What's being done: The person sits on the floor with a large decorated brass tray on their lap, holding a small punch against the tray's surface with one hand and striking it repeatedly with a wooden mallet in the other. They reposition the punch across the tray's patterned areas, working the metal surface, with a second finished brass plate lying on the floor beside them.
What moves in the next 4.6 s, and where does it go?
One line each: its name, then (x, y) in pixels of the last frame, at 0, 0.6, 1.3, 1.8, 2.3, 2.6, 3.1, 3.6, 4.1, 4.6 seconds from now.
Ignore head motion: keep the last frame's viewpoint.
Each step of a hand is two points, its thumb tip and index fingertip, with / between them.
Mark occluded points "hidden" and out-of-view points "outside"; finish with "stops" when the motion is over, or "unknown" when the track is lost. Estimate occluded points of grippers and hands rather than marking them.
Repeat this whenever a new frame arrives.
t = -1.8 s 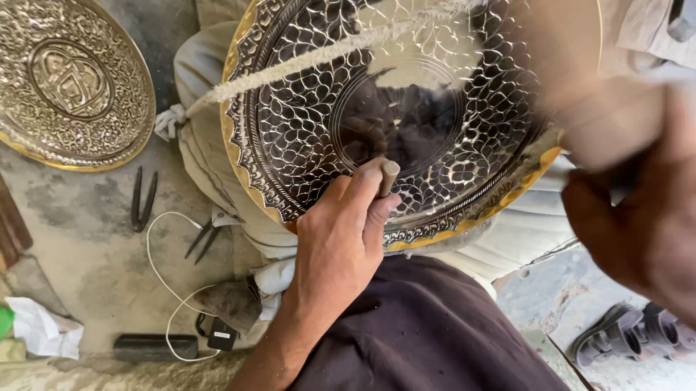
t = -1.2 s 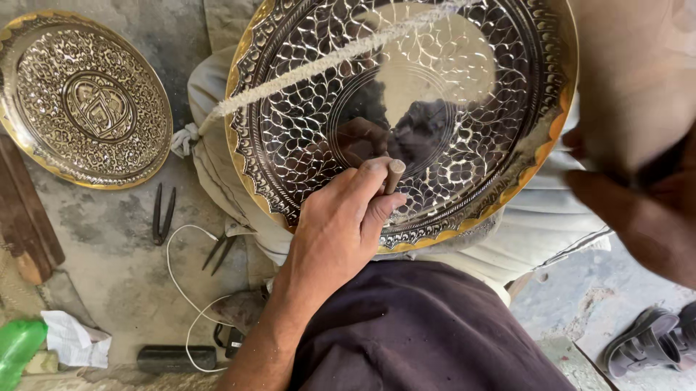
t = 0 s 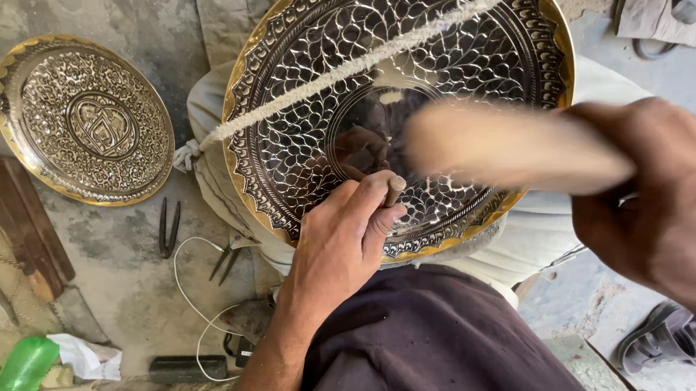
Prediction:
small metal engraving punch: (394, 192) (392, 201) (399, 198) (400, 189) (399, 197) (222, 219) (212, 215) (177, 237) (294, 186) (385, 131)
flat wooden mallet: (533, 149) (508, 191) (532, 163) (578, 132) (508, 185) (672, 172) (610, 170) (601, 178) (600, 179) (684, 88)
left hand: (402, 207)/(396, 180) (403, 207)/(397, 180) (401, 213)/(403, 176) (402, 209)/(403, 173) (392, 214)/(387, 192) (216, 209)/(208, 198) (213, 211)/(203, 202) (203, 235)/(175, 220) (332, 204)/(300, 164) (399, 154)/(385, 120)
right hand: (575, 173)/(554, 118) (594, 218)/(557, 150) (614, 201)/(588, 145) (558, 173)/(560, 118) (576, 204)/(578, 153) (605, 193)/(628, 185) (575, 178)/(594, 169) (568, 180)/(585, 169) (565, 184)/(580, 173) (604, 170)/(657, 109)

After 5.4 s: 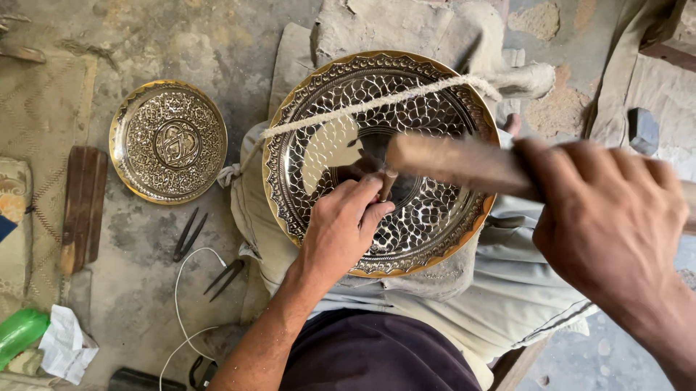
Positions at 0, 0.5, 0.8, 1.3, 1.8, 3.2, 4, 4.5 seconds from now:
small metal engraving punch: (387, 186) (388, 188) (392, 186) (394, 198) (405, 194) (371, 190) (373, 192) (375, 198)
flat wooden mallet: (511, 174) (505, 176) (537, 153) (499, 212) (497, 225) (468, 145) (503, 128) (482, 195)
left hand: (391, 206)/(384, 176) (391, 208)/(387, 180) (393, 210)/(390, 181) (397, 214)/(397, 184) (395, 216)/(401, 185) (382, 206)/(368, 186) (382, 208)/(373, 184) (383, 213)/(376, 189)
right hand: (542, 188)/(551, 140) (540, 199)/(552, 148) (541, 217)/(551, 155) (546, 241)/(546, 179) (545, 279)/(542, 208) (503, 166)/(480, 107) (525, 189)/(520, 132) (537, 213)/(515, 169)

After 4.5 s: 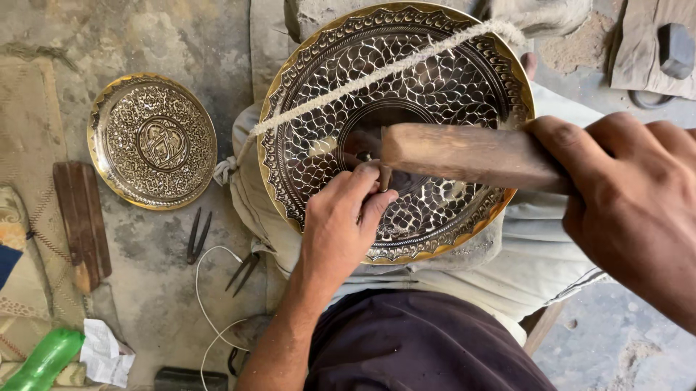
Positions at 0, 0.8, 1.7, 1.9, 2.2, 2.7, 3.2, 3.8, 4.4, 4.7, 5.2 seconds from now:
small metal engraving punch: (384, 179) (391, 174) (394, 181) (398, 175) (397, 179) (238, 197) (274, 170) (295, 192) (366, 188) (391, 192) (391, 206)
flat wooden mallet: (506, 159) (560, 105) (500, 158) (523, 141) (507, 159) (662, 168) (636, 297) (690, 322) (614, 243) (610, 163) (538, 137)
left hand: (395, 194)/(383, 168) (395, 198)/(389, 163) (397, 200)/(394, 160) (398, 199)/(394, 162) (398, 198)/(396, 163) (287, 205)/(257, 186) (298, 185)/(290, 171) (321, 204)/(305, 185) (383, 198)/(369, 175) (410, 199)/(397, 180) (409, 207)/(399, 205)
right hand: (572, 171)/(545, 124) (556, 165)/(560, 119) (552, 186)/(547, 140) (547, 185)/(554, 139) (546, 188)/(560, 133) (584, 221)/(622, 202) (589, 295)/(590, 291) (598, 317)/(628, 302) (561, 261)/(600, 241) (587, 227)/(630, 162) (546, 145)/(497, 74)

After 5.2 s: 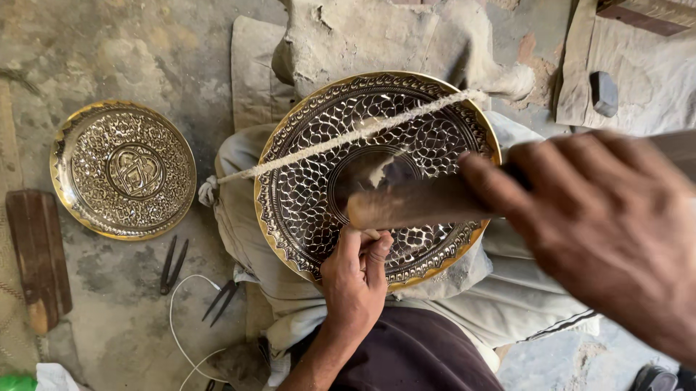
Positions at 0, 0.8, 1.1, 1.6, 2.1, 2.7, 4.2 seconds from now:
flat wooden mallet: (500, 185) (489, 192) (486, 193) (482, 202) (462, 192) (468, 208) (482, 223)
right hand: (506, 191)/(465, 130) (532, 199)/(491, 150) (528, 199)/(485, 148) (531, 216)/(486, 156) (529, 224)/(493, 159) (529, 215)/(495, 166) (540, 229)/(501, 176)

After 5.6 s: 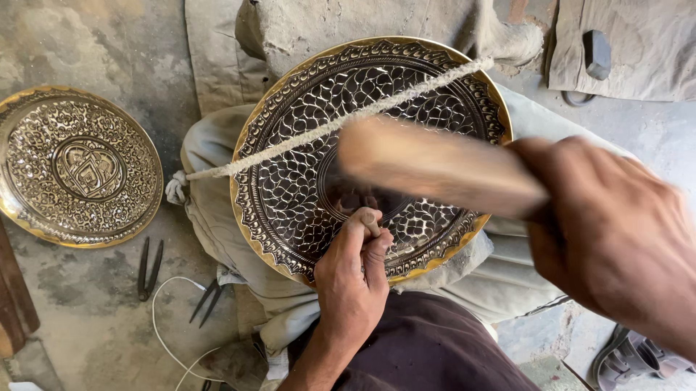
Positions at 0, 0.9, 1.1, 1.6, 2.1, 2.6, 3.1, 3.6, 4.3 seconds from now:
small metal engraving punch: (371, 225) (377, 231) (373, 226) (374, 224) (236, 259) (218, 262) (378, 162) (391, 177) (394, 179)
flat wooden mallet: (468, 172) (489, 209) (468, 199) (495, 208) (640, 242) (641, 228) (643, 229) (694, 76) (522, 134)
left hand: (386, 235)/(377, 226) (385, 233)/(377, 229) (387, 234)/(378, 234) (384, 229)/(377, 219) (237, 250)/(230, 240) (230, 265)/(213, 243) (394, 186)/(385, 160) (400, 203)/(390, 178) (399, 206)/(392, 181)
right hand: (549, 213)/(511, 159) (552, 226)/(524, 162) (548, 225)/(522, 165) (559, 224)/(524, 182) (586, 253)/(599, 246) (575, 236)/(587, 231) (575, 241)/(596, 228) (572, 189)/(615, 142) (555, 163)/(554, 115)

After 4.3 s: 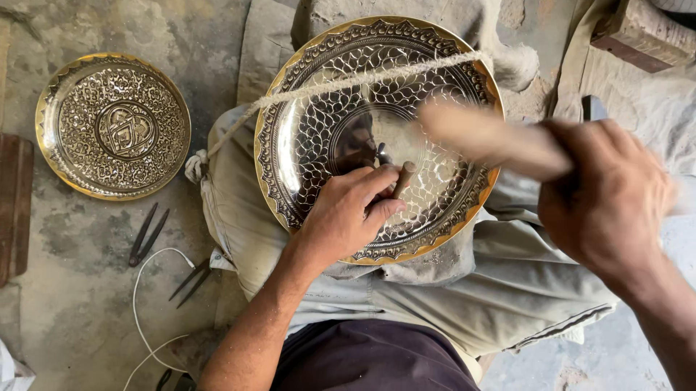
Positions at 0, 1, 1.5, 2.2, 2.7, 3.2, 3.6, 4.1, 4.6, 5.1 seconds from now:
small metal engraving punch: (402, 180) (385, 162) (409, 175) (409, 184) (413, 188) (416, 192) (415, 194) (413, 198) (412, 202) (398, 189)
flat wooden mallet: (522, 149) (551, 163) (606, 169) (568, 168) (496, 208) (565, 189) (590, 213) (519, 226) (509, 250) (567, 246)
left hand: (404, 206)/(400, 182) (393, 188)/(390, 161) (401, 199)/(403, 171) (402, 206)/(408, 180) (401, 212)/(412, 184) (402, 213)/(418, 184) (400, 213)/(416, 186) (397, 216)/(418, 191) (395, 218)/(415, 195) (389, 212)/(401, 180)
right hand: (550, 178)/(550, 133) (550, 207)/(571, 164) (536, 203)/(565, 161) (525, 218)/(549, 184) (527, 239)/(540, 211) (522, 240)/(533, 210) (512, 241)/(532, 218) (512, 267)/(524, 235) (511, 304)/(524, 261) (513, 285)/(559, 227)

